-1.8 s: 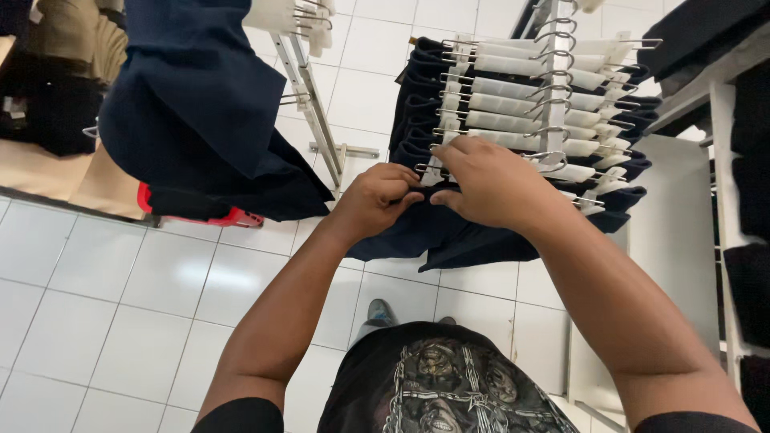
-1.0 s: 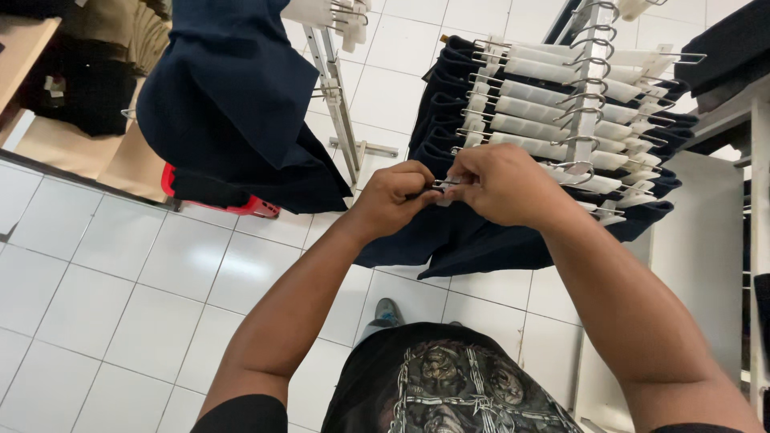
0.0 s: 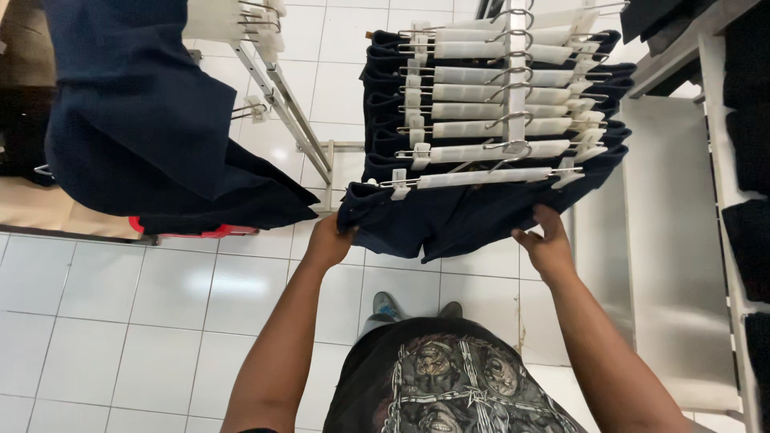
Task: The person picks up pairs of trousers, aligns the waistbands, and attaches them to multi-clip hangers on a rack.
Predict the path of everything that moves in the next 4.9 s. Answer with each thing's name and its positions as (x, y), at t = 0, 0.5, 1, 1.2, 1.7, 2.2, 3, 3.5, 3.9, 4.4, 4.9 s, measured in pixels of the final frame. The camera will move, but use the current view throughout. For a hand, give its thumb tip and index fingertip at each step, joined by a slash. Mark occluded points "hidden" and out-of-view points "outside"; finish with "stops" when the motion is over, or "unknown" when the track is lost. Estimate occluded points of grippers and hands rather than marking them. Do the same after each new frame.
navy trousers on clip hanger: (463, 216) (459, 215) (461, 221) (454, 229) (485, 249) (488, 246) (494, 307) (508, 347) (519, 429) outside outside
left hand: (359, 233)/(357, 229) (356, 235)/(354, 231) (351, 232)/(338, 226) (391, 267)/(384, 264) (459, 294)/(458, 296) (437, 324)/(438, 330) outside outside outside outside outside
right hand: (513, 239)/(537, 217) (529, 225)/(549, 215) (521, 288)/(526, 274) (515, 295)/(514, 294) (545, 319)/(538, 318) (544, 348)/(538, 360) outside outside outside outside outside

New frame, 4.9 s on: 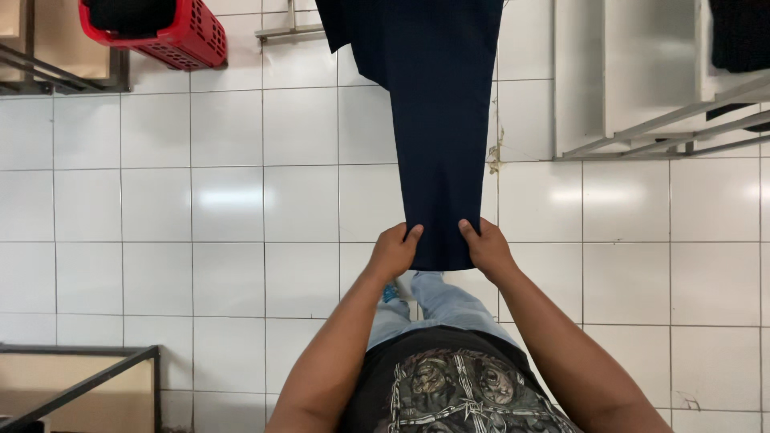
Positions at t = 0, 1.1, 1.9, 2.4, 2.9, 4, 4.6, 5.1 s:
navy trousers on clip hanger: (439, 96) (456, 50) outside outside outside outside outside (336, 39)
left hand: (422, 233)/(417, 248) (423, 209)/(422, 206) (387, 62)/(385, 65) outside outside outside/(303, 14) (291, 66)/(306, 91) (321, 179)/(325, 190)
right hand: (461, 223)/(460, 236) (480, 211)/(473, 225) (456, 69)/(454, 78) outside outside outside (420, 67)/(410, 76) (380, 184)/(385, 195)

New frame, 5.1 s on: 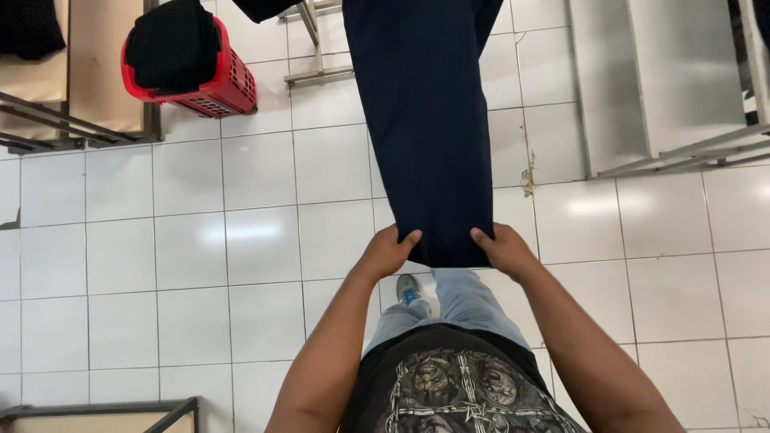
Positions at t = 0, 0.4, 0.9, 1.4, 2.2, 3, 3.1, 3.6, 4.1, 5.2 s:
navy trousers on clip hanger: (423, 102) (422, 131) (419, 154) (439, 144) (394, 46) outside outside outside outside outside
left hand: (418, 237)/(415, 246) (395, 237)/(411, 230) (424, 299)/(430, 302) (431, 272)/(430, 283) (413, 184)/(414, 182) outside outside outside outside outside
right hand: (471, 235)/(472, 245) (480, 242)/(468, 252) (471, 290)/(469, 303) (511, 274)/(504, 294) (446, 189)/(444, 200) (406, 33)/(407, 37) outside outside outside outside

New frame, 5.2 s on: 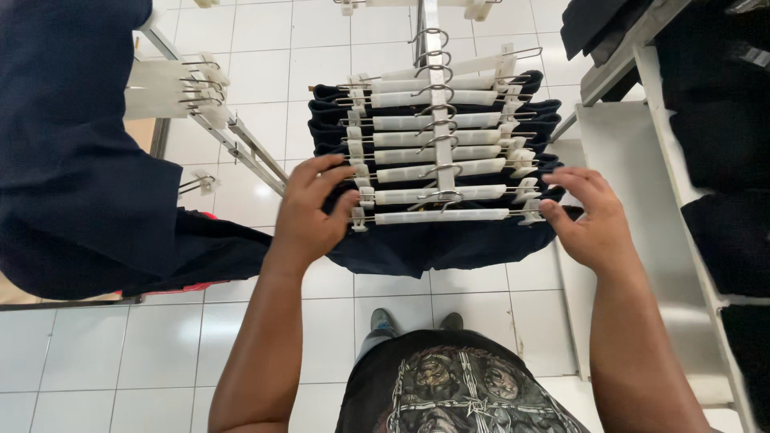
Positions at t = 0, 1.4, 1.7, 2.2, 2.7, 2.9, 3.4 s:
navy trousers on clip hanger: (433, 247) (462, 239) stops
white plastic clip hanger: (439, 69) (431, 74) (428, 66) (472, 56) (495, 57) (522, 51) (665, 45)
left hand: (358, 205)/(357, 180) (432, 226)/(413, 185) (432, 226)/(415, 185) (430, 226)/(413, 189) (427, 225)/(411, 193) (426, 228)/(410, 195) (420, 228)/(403, 197)
right hand: (542, 216)/(544, 189) (480, 77)/(472, 67) (482, 62)/(469, 54) (509, 58)/(501, 55) (545, 57)/(530, 57) (569, 56)/(556, 56) (704, 72)/(686, 65)

